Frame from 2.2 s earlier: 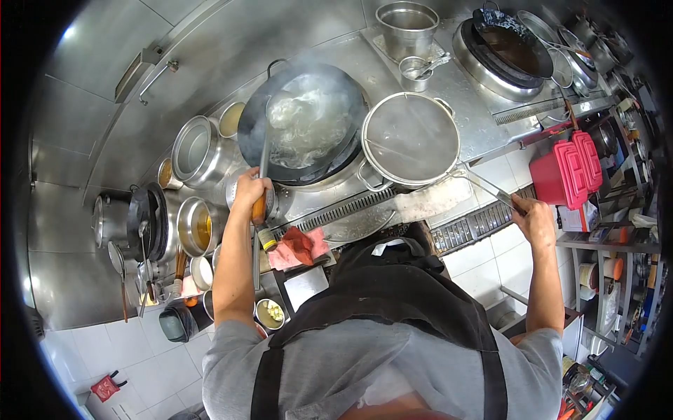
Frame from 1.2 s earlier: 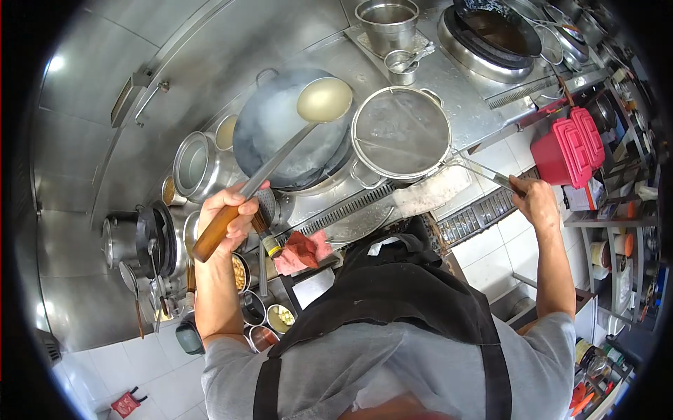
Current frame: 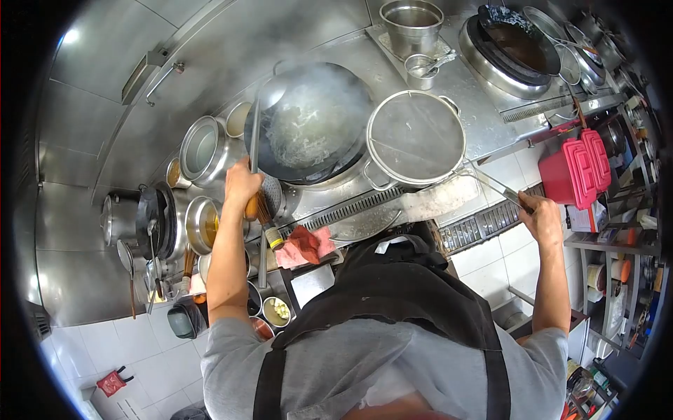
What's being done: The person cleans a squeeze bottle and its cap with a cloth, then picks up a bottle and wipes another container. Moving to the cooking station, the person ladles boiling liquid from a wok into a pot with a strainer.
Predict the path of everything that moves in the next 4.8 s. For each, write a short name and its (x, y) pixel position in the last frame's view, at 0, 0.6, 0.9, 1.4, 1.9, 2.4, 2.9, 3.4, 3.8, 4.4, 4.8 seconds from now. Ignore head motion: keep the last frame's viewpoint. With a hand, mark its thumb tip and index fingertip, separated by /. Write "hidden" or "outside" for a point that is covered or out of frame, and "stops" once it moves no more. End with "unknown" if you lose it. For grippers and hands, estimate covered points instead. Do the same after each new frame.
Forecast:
steel ladle with wooden handle: (254, 143) (284, 161) (282, 159) (305, 156) (323, 165) (252, 145) (283, 161) (290, 161) (298, 157) (323, 163) (275, 142)
left hand: (255, 174)/(249, 160) (264, 178)/(281, 175) (255, 181)/(279, 176) (254, 192)/(287, 181) (294, 230)/(303, 193) (254, 182)/(249, 163) (273, 187)/(278, 187) (259, 188)/(280, 182) (251, 197)/(280, 183) (291, 229)/(304, 196) (262, 201)/(261, 173)

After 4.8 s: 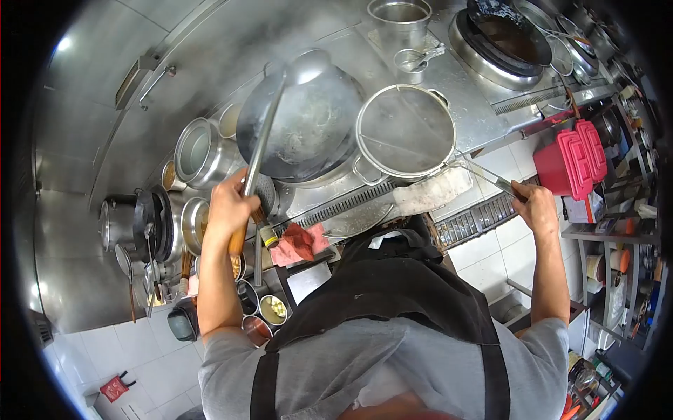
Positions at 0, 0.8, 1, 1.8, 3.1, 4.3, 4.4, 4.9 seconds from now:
steel ladle with wooden handle: (263, 140) (279, 165) (284, 162) (301, 155) (281, 159) (305, 156) (304, 157) (249, 140)
left hand: (252, 198)/(250, 171) (262, 181)/(278, 180) (256, 186)/(278, 182) (263, 211)/(280, 194) (264, 182)/(277, 179) (274, 218)/(289, 191) (278, 225)/(288, 189) (251, 178)/(244, 164)

